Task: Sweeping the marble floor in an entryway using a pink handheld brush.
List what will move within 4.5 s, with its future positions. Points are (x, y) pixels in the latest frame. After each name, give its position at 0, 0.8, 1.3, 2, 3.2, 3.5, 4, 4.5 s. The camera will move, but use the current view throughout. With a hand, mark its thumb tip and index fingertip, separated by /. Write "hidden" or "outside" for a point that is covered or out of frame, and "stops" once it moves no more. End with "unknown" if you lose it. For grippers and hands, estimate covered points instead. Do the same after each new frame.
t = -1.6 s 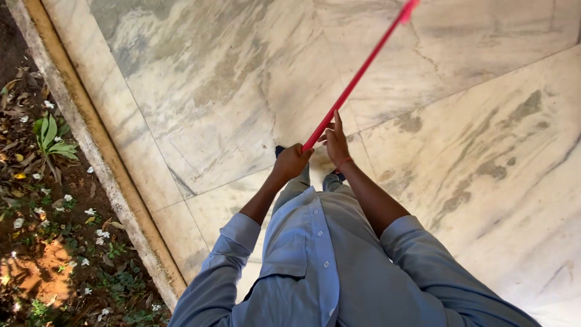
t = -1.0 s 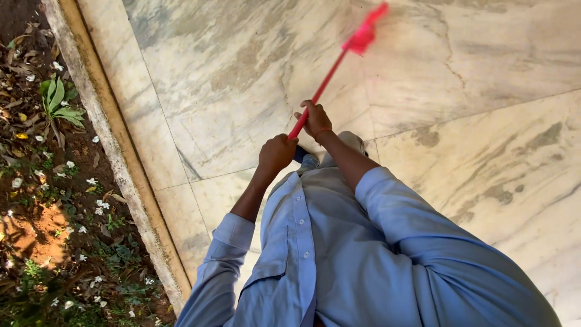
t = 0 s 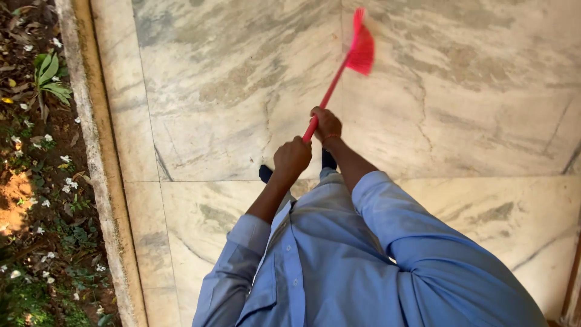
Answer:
pink long-handled broom: (334, 84) (380, 101) (297, 102) (257, 129) (130, 207) (177, 220) (190, 247) (193, 229)
left hand: (313, 140)/(302, 145) (320, 148)/(315, 152) (301, 147)/(289, 157) (246, 207)/(242, 202) (127, 242)/(130, 239) (141, 242)/(153, 236) (199, 286)/(194, 287) (190, 288)/(184, 288)
right hand: (312, 116)/(313, 114) (339, 134)/(344, 131) (292, 127)/(292, 124) (255, 164)/(249, 160) (168, 213)/(166, 208) (197, 208)/(197, 206) (206, 235)/(205, 235) (228, 234)/(228, 230)

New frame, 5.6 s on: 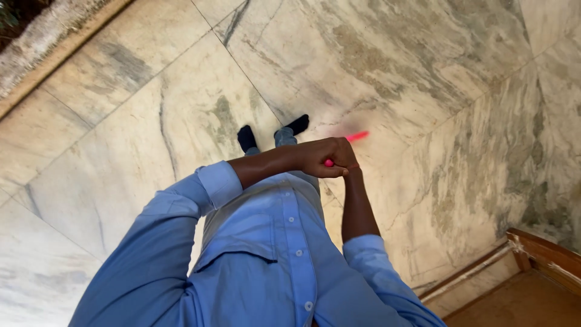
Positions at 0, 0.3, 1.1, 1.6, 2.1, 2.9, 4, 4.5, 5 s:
pink long-handled broom: (350, 138) (329, 67) (449, 91) outside outside outside outside outside outside
left hand: (346, 167)/(327, 159) (353, 167)/(340, 161) (442, 109)/(417, 103) (433, 83)/(410, 72) outside outside outside outside outside
right hand: (323, 155)/(327, 150) (323, 102)/(324, 103) (396, 107)/(401, 112) outside outside outside outside (569, 32)/outside (505, 27)/(510, 23)

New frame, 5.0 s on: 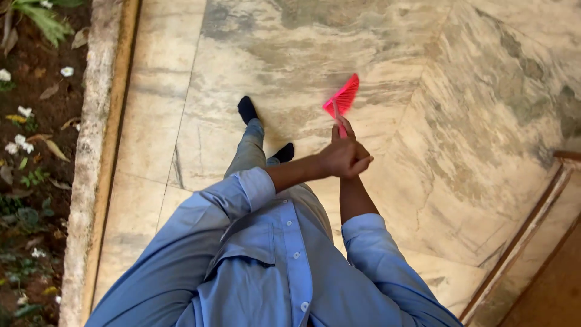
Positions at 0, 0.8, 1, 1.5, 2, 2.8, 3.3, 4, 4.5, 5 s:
pink long-handled broom: (340, 120) (276, 65) (336, 65) (278, 49) (253, 9) (268, 3) outside outside outside (508, 7)
left hand: (368, 164)/(355, 169) (293, 161)/(280, 157) (278, 116)/(266, 122) (288, 136)/(276, 128) (260, 119)/(246, 105) (328, 65)/(316, 73) (443, 26)/(421, 26) (396, 6)/(382, 18) (401, 31)/(382, 33) (486, 54)/(461, 50)
right hand: (334, 136)/(336, 129) (268, 96)/(266, 91) (304, 88)/(303, 80) (274, 84)/(270, 78) (271, 49)/(261, 45) (282, 49)/(270, 42) (404, 4)/outside (349, 18)/(349, 5) (331, 1)/outside (458, 39)/(467, 28)

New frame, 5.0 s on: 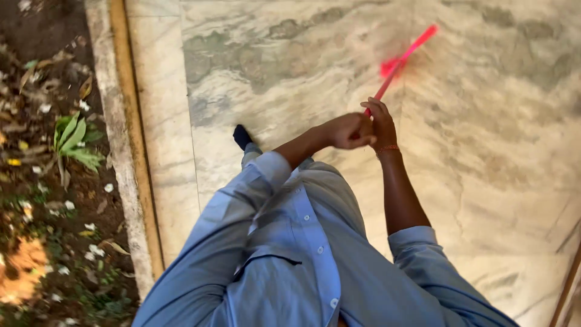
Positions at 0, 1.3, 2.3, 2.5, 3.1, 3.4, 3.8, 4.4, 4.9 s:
pink long-handled broom: (384, 87) (107, 87) (165, 70) (123, 70) (27, 153) (118, 164) (230, 228) (132, 288) outside
left hand: (374, 141)/(353, 139) (152, 128)/(158, 136) (188, 114)/(188, 124) (138, 95)/(148, 104) (63, 176)/(73, 176) (191, 246)/(185, 246) (234, 295)/(229, 291) outside outside
right hand: (357, 118)/(362, 106) (147, 123)/(149, 126) (170, 100)/(172, 99) (140, 96)/(144, 90) (80, 173)/(85, 173) (174, 208)/(172, 209) (231, 244)/(229, 238) (162, 295)/(155, 292) outside

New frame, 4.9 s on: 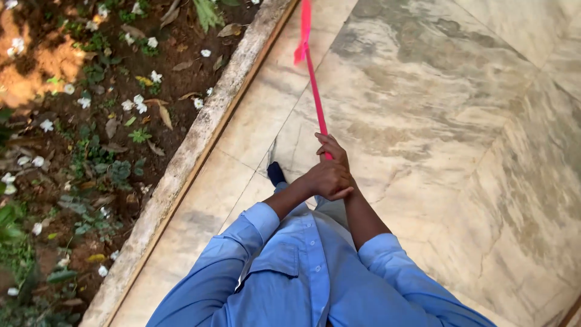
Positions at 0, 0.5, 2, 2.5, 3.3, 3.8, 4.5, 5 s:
pink long-handled broom: (315, 90) (341, 179) (182, 295) outside (134, 305) (243, 286) (209, 223) (269, 221)
left hand: (351, 189)/(345, 187) (343, 243)/(328, 236) outside outside outside outside outside (242, 298)/(236, 292)
right hand: (320, 152)/(320, 153) (329, 208)/(329, 209) (184, 325)/(185, 322) outside outside (217, 307)/(217, 307) (213, 274)/(215, 276) (247, 253)/(247, 254)

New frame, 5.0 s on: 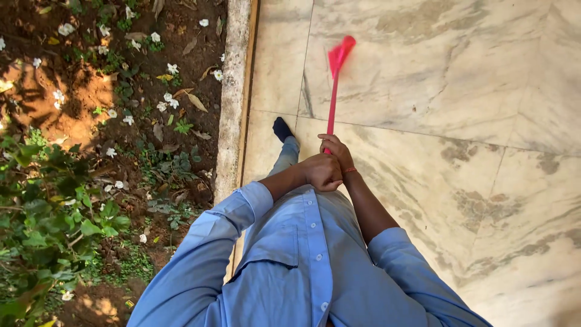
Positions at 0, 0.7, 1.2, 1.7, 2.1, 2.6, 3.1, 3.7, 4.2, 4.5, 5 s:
pink long-handled broom: (333, 102) outside outside outside outside outside outside outside outside outside outside
left hand: (337, 184)/(328, 183) (306, 112)/(295, 108) (318, 51)/(308, 57) (361, 10)/(350, 10) outside outside outside outside outside outside outside
right hand: (323, 150)/(323, 151) (275, 56)/(272, 58) (298, 37)/(298, 37) outside outside outside outside outside outside outside outside

